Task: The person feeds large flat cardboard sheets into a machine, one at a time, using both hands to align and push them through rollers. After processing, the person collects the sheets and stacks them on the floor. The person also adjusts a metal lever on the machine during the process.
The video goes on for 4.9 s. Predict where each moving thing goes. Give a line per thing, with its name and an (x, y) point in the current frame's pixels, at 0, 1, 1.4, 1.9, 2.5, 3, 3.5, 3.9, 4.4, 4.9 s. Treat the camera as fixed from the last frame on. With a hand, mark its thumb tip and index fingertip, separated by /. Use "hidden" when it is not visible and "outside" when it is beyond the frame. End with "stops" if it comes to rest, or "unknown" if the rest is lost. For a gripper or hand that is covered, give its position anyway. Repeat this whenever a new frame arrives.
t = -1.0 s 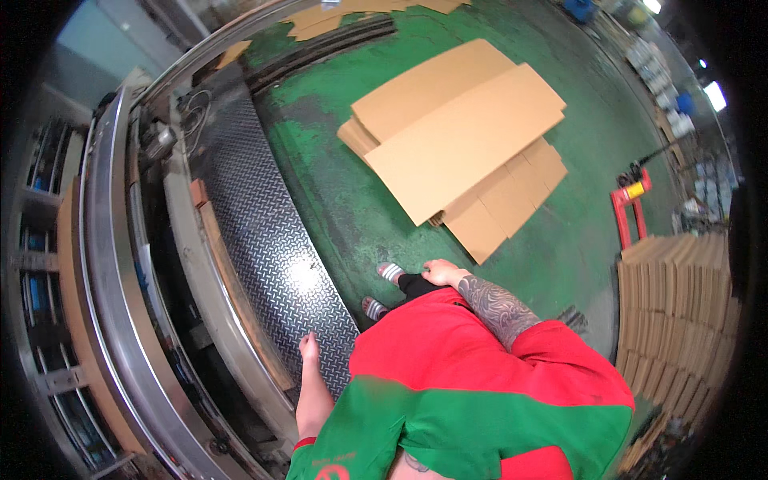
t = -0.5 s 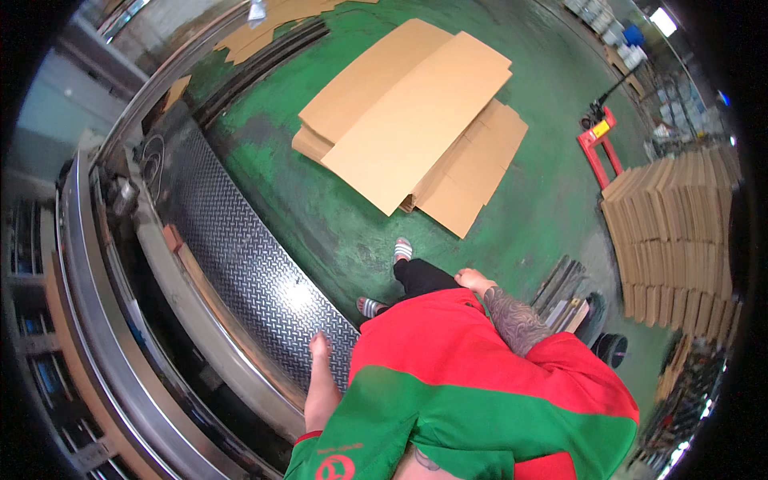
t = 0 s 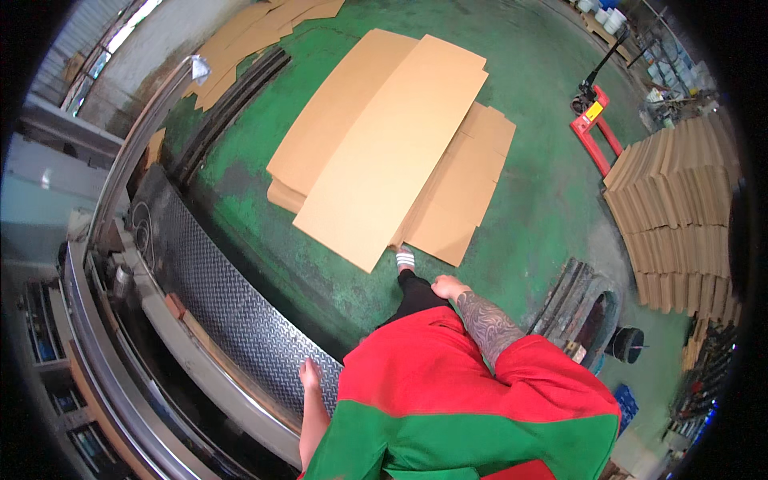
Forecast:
bundle of flat cardboard sheets: (396, 146) (396, 146) (396, 146) (396, 146) (371, 135) (361, 134) (372, 153) (373, 155) (323, 177) (317, 246)
left hand: (308, 355)/(314, 357) (313, 245)/(312, 256) (331, 230)/(329, 239) (315, 238)/(306, 241) (308, 165)/(296, 174) (299, 168)/(292, 178) (333, 202)/(338, 215) (316, 191)/(323, 200) (213, 248)/(219, 251) (212, 334)/(192, 330)
right hand: (431, 286)/(436, 284) (443, 255)/(444, 256) (455, 240)/(457, 244) (406, 264)/(408, 270) (389, 251)/(394, 250) (384, 237)/(387, 246) (372, 234)/(390, 243) (357, 227)/(365, 237) (362, 235)/(363, 248) (414, 175)/(398, 179)

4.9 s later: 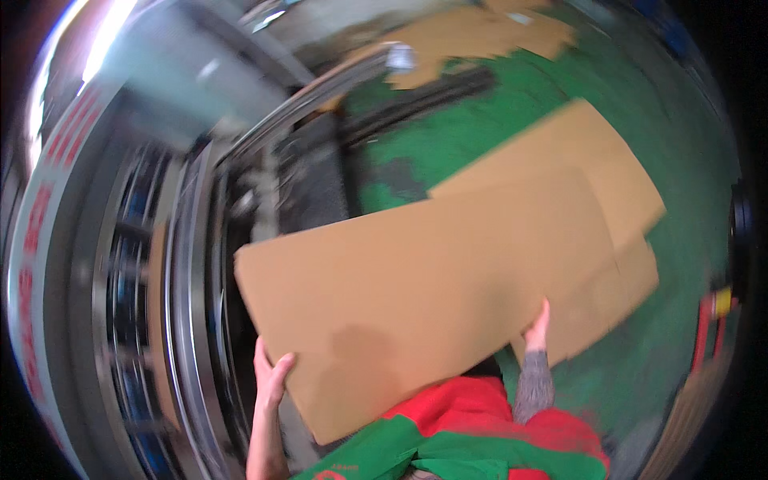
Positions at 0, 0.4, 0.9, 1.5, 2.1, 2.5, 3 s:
bundle of flat cardboard sheets: (430, 294) (431, 310) (335, 334) (189, 381) (170, 363) (139, 373) (115, 393)
left hand: (291, 358)/(278, 332) (282, 425)/(254, 382) (256, 455)/(249, 440) outside outside outside (192, 477)/(188, 473)
right hand: (546, 297)/(532, 289) (550, 306)/(534, 293) (449, 289)/(427, 267) (199, 280)/(192, 285) (197, 304)/(192, 317) (115, 288)/(106, 270) (110, 325)/(112, 317)

